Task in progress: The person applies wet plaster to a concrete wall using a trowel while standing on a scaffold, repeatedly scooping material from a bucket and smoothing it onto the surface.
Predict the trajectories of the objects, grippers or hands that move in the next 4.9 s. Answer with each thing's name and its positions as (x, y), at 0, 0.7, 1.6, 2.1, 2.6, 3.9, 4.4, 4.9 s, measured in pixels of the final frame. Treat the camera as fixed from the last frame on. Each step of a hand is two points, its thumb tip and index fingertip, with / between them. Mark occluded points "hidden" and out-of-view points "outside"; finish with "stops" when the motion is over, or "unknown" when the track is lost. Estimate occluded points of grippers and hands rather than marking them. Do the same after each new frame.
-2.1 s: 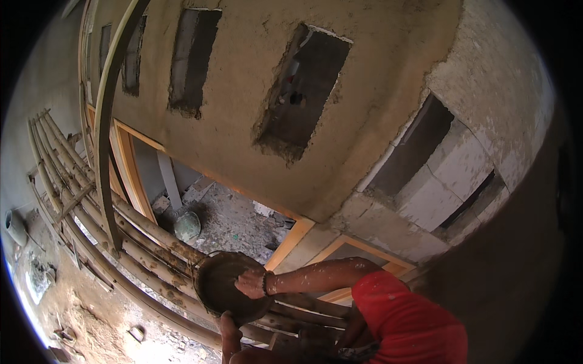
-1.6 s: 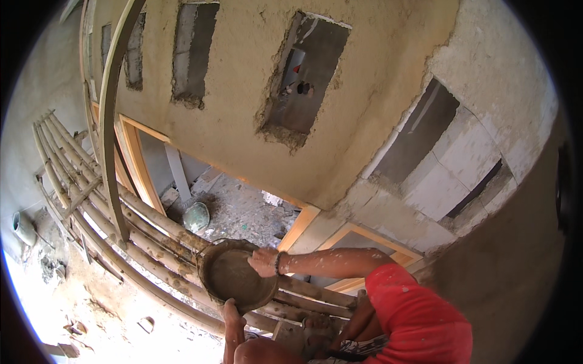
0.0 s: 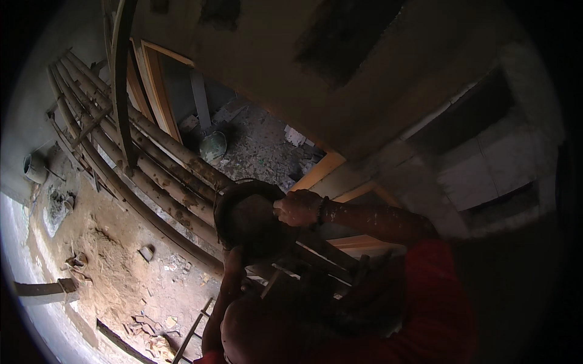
dark plaster bucket with wire handle: (255, 220) (260, 219) (290, 206) (283, 214) (294, 210) (327, 185) (419, 138) (505, 75)
wooden-handled trowel: (259, 214) (306, 190) (316, 194) (387, 190) (377, 154) (474, 53) (454, 108) (497, 121)
left hand: (241, 246)/(243, 239) (244, 243)/(242, 232) (259, 228)/(261, 220) (254, 233)/(257, 224) (265, 227)/(267, 217) (288, 218)/(292, 199) (405, 185)/(368, 144) unknown
right hand: (284, 218)/(286, 217) (333, 195)/(330, 185) (356, 212)/(356, 200) (446, 196)/(437, 171) (423, 170)/(419, 148) (501, 102)/(494, 94) (501, 154)/(489, 129) (534, 174)/(525, 148)

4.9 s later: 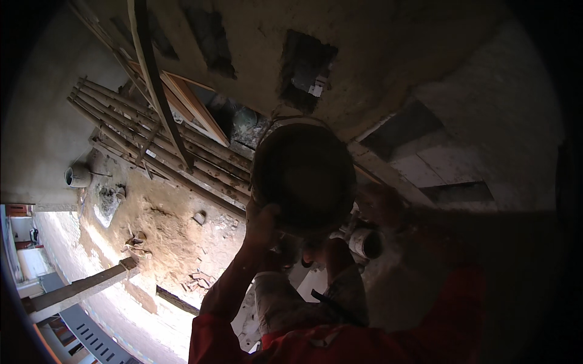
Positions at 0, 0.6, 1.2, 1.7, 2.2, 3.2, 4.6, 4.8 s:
dark plaster bucket with wire handle: (304, 178) (300, 178) (335, 173) (355, 144) (324, 170) (359, 146) (391, 129) (401, 120)
wooden-handled trowel: (315, 185) (339, 175) (390, 132) (372, 162) (428, 95) (386, 167) (407, 135) (489, 98)
left hand: (276, 211)/(274, 184) (272, 212)/(272, 189) (298, 213)/(293, 176) (308, 200)/(301, 161) (276, 226)/(272, 186) (302, 216)/(294, 169) (331, 222)/(314, 145) (333, 205)/(318, 147)
right hand: (358, 201)/(354, 188) (408, 193)/(397, 160) (443, 168)/(439, 142) (436, 190)/(430, 162) (511, 120)/(494, 94) (463, 193)/(447, 155) (471, 174)/(456, 145) (545, 168)/(530, 116)

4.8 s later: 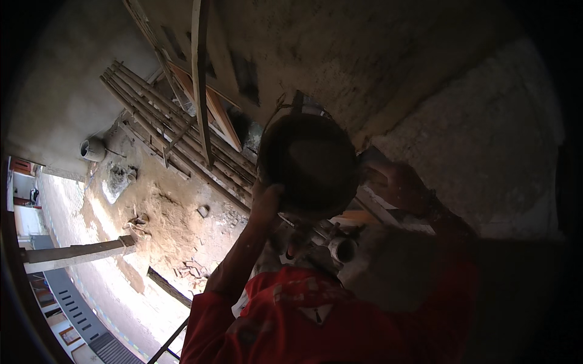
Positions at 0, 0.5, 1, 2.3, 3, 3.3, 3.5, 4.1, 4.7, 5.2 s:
dark plaster bucket with wire handle: (308, 166) (303, 169) (319, 171) (306, 171) (339, 159) (333, 161) (319, 162) (325, 162) (329, 163) (298, 167)
wooden-handled trowel: (328, 161) (381, 89) (356, 151) (476, 24) (353, 159) (381, 137) (425, 115) (397, 129) (342, 166) (355, 79)
left hand: (279, 187)/(280, 171) (277, 194)/(275, 178) (289, 191)/(288, 168) (278, 194)/(274, 174) (303, 176)/(304, 161) (298, 179)/(301, 161) (288, 182)/(289, 165) (295, 181)/(293, 159) (297, 179)/(296, 159) (268, 192)/(266, 169)
right hand: (370, 185)/(368, 164) (442, 121)/(443, 102) (394, 171)/(387, 153) (494, 75)/(499, 56) (397, 182)/(397, 167) (440, 165)/(440, 135) (499, 150)/(486, 102) (450, 145)/(446, 119) (381, 185)/(379, 169) (452, 102)/(430, 64)

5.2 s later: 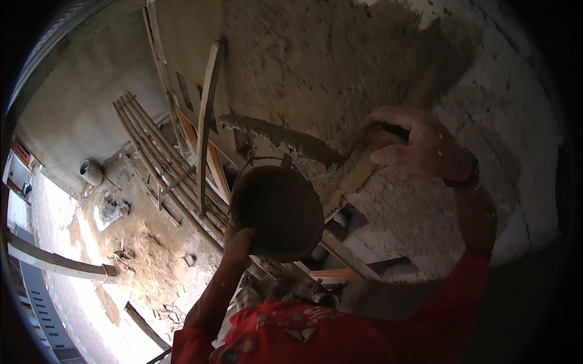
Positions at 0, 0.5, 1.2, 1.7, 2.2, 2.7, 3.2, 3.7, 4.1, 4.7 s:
dark plaster bucket with wire handle: (277, 213) (271, 210) (289, 205) (259, 212) (254, 212) (274, 199) (251, 206) (227, 227) (246, 217) (237, 213)
wooden-handled trowel: (308, 146) (363, 85) (302, 208) (270, 161) (327, 74) (290, 210) (260, 189) (332, 64) (262, 196) (253, 213)
left hand: (252, 230)/(252, 213) (248, 229)/(246, 208) (262, 220)/(263, 203) (239, 234)/(238, 214) (237, 233)/(233, 214) (251, 215)/(252, 199) (230, 227)/(230, 213) (213, 251)/(209, 233) (230, 240)/(225, 219) (222, 235)/(219, 220)
right hand: (374, 154)/(364, 129) (405, 116)/(406, 92) (336, 225)/(328, 208) (339, 163)/(324, 131) (370, 99)/(371, 76) (317, 216)/(311, 210) (304, 197)/(296, 178) (341, 84)/(349, 72) (302, 202)/(292, 189) (286, 223)/(280, 205)

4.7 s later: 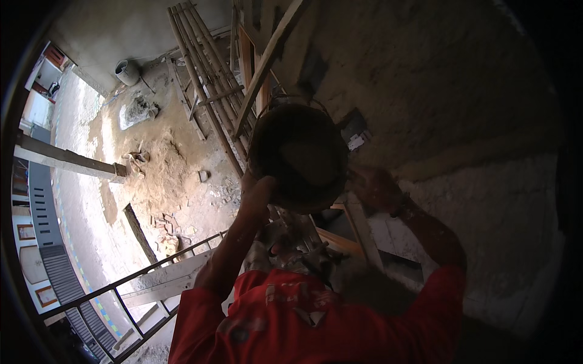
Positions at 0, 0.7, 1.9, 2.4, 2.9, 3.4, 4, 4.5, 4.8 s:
dark plaster bucket with wire handle: (298, 158) (258, 175) (277, 161) (251, 176) (306, 156) (320, 151) (281, 150) (300, 150) (324, 147)
wooden-handled trowel: (315, 164) (404, 81) (296, 150) (419, 45) (332, 140) (328, 159) (380, 45) (351, 122) (346, 161)
left hand: (273, 179)/(272, 158) (238, 199)/(238, 181) (255, 184)/(254, 165) (233, 202)/(229, 182) (279, 178)/(277, 148) (288, 172)/(286, 146) (255, 177)/(253, 150) (272, 171)/(267, 140) (297, 161)/(295, 128)
right hand: (349, 189)/(348, 166) (409, 101)/(417, 89) (337, 169)/(334, 145) (418, 62)/(426, 56) (361, 164)/(351, 152) (359, 185)/(352, 168) (429, 71)/(430, 59) (395, 142)/(389, 116) (365, 172)/(356, 161)

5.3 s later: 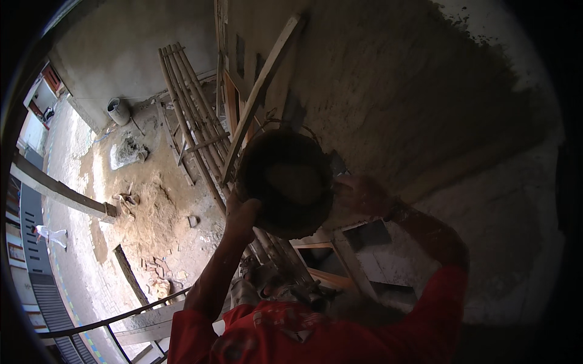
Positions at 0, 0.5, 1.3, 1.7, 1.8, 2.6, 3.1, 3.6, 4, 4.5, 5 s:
dark plaster bucket with wire handle: (285, 184) (254, 187) (307, 181) (315, 187) (312, 186) (297, 187) (325, 187) (310, 186) (280, 179) (287, 193) (356, 200)
wooden-handled trowel: (302, 184) (318, 67) (327, 177) (319, 183) (325, 177) (449, 75) (339, 200) (326, 190) (345, 72) (496, 62) (375, 197)
left hand: (258, 203)/(254, 177) (231, 212)/(226, 185) (280, 196)/(276, 169) (285, 202)/(282, 174) (280, 202)/(277, 174) (267, 202)/(264, 174) (300, 197)/(300, 166) (277, 201)/(276, 171) (249, 203)/(245, 171) (256, 213)/(254, 182) (323, 209)/(330, 176)
right hand: (337, 200)/(333, 182) (373, 97)/(367, 81) (360, 198)/(354, 185) (362, 208)/(357, 189) (367, 200)/(364, 178) (475, 113)/(476, 98) (355, 216)/(352, 207) (361, 209)/(359, 190) (424, 109)/(408, 76) (501, 86)/(502, 76) (392, 220)/(392, 207)

